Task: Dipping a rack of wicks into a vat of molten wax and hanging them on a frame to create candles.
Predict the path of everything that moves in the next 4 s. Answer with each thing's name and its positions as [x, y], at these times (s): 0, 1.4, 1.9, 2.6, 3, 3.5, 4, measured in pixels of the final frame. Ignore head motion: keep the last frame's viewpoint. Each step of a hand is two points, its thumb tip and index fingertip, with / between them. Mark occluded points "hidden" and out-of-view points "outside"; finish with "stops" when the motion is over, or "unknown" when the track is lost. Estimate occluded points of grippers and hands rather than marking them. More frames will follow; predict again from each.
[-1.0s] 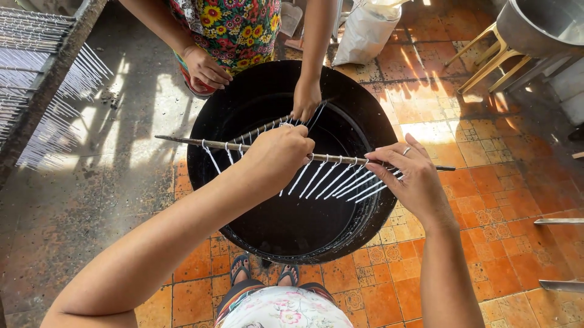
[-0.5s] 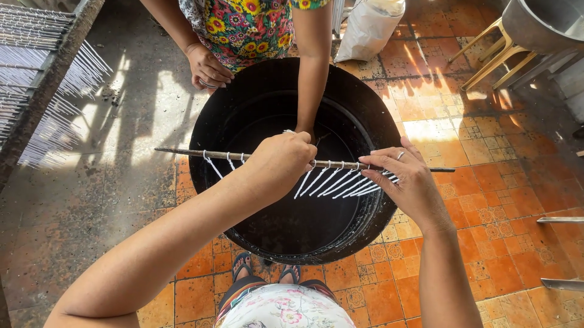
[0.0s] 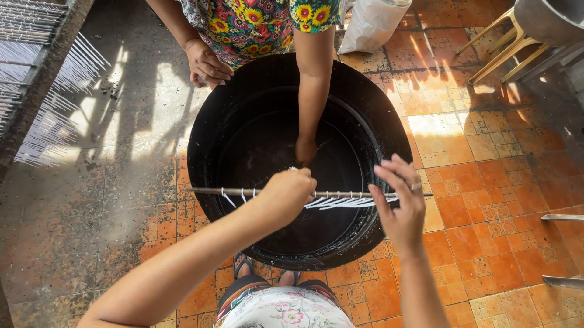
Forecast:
wooden rod with hanging white wicks: [308, 195] [294, 178] [297, 166] [299, 137] [296, 152] stops
left hand: [308, 201]/[306, 195] [284, 185]/[291, 181] [282, 173]/[289, 171] [299, 141]/[297, 138] [296, 155]/[297, 153] stops
right hand: [370, 187]/[374, 173] [324, 218]/[324, 215] [323, 220]/[323, 217] [381, 148]/[385, 132] [371, 159]/[369, 147] [369, 158]/[370, 144] [352, 161]/[352, 149]

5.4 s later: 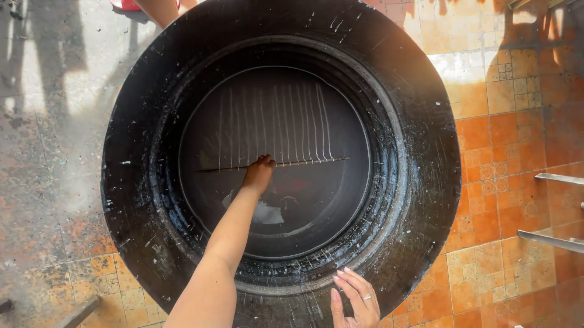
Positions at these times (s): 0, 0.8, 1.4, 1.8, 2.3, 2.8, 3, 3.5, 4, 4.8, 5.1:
wooden rod with hanging white wicks: [276, 162] [279, 150] [298, 295] outside outside outside [323, 313] [279, 130] [277, 150] [276, 139] [290, 167]
left hand: [261, 172]/[271, 166] [266, 150]/[267, 161] [288, 282]/[289, 281] [294, 327]/outside outside outside [309, 310]/[314, 299] [270, 127]/[274, 134] [265, 155]/[271, 152] [257, 142]/[270, 145] [285, 170]/[284, 165]
right hand: [336, 287]/[334, 278] [333, 303]/[332, 292] [444, 327]/[453, 300] outside outside outside outside/[431, 324] [337, 302]/[338, 274] [326, 281]/[329, 268] [333, 288]/[333, 274] [378, 229]/[386, 211]

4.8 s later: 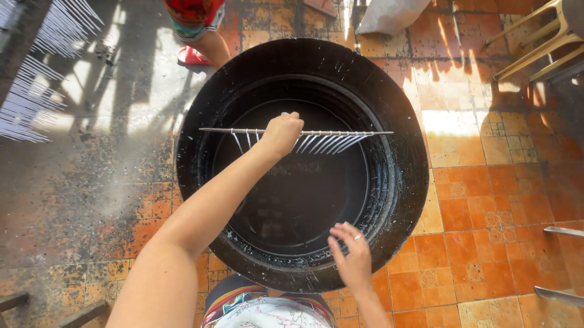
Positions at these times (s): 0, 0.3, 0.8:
wooden rod with hanging white wicks: [297, 134] [306, 136] [319, 174]
left hand: [283, 135]/[292, 137] [303, 139]/[302, 134] [316, 172]/[315, 168]
right hand: [332, 237]/[332, 228] [359, 161]/[363, 145] [354, 181]/[354, 173]

